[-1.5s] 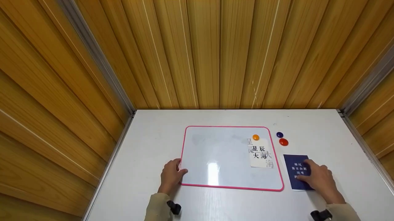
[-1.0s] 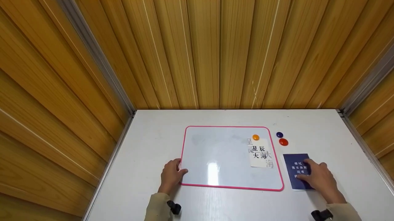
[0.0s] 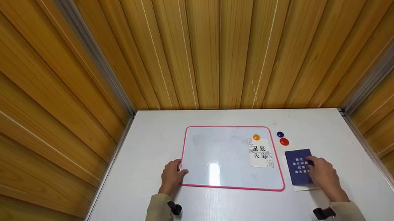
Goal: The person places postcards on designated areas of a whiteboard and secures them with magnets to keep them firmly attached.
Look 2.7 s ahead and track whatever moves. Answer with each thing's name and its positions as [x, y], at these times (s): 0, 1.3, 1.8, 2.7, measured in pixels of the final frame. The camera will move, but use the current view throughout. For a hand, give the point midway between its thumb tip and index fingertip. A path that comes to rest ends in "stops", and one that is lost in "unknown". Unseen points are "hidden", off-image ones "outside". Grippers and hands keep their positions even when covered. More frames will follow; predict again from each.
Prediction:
dark blue postcard: [300, 166] [296, 159] [292, 158] [283, 156]
right hand: [313, 164] [308, 158] [304, 156] [294, 153]

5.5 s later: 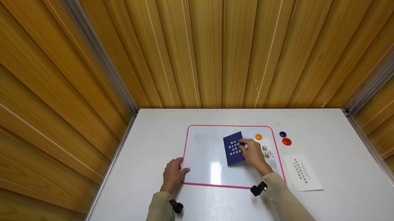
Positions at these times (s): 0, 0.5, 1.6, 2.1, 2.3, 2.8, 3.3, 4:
right hand: [243, 145] [240, 146] [236, 153] stops

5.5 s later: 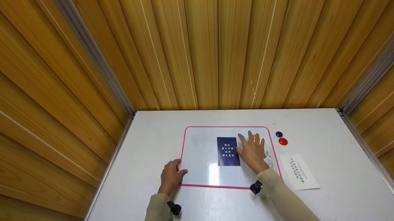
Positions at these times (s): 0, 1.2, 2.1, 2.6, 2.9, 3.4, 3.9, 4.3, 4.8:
right hand: [241, 143] [263, 135] [281, 133] [285, 140] [284, 142] stops

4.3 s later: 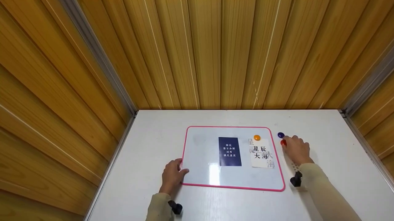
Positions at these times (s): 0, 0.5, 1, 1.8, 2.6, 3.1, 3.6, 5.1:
red round magnet: [284, 143] [284, 143] [284, 141] [280, 140] [275, 137] [272, 136] [266, 135] [248, 134]
right hand: [286, 144] [286, 144] [285, 143] [282, 141] [278, 139] [273, 138] [268, 137] [250, 135]

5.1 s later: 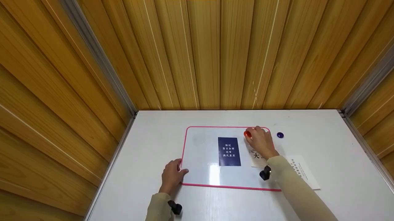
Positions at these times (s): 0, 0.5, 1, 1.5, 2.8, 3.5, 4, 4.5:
red round magnet: [247, 134] [246, 134] [243, 135] [238, 134] [229, 135] [227, 136] stops
right hand: [249, 136] [248, 136] [245, 136] [240, 136] [231, 137] [229, 137] stops

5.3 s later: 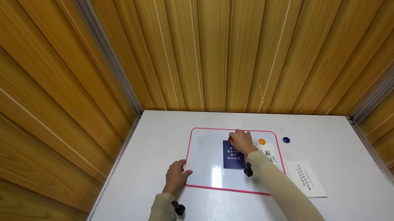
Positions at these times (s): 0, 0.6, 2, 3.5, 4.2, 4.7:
right hand: [233, 142] [233, 142] [234, 141] [243, 144] [251, 147] [255, 149]

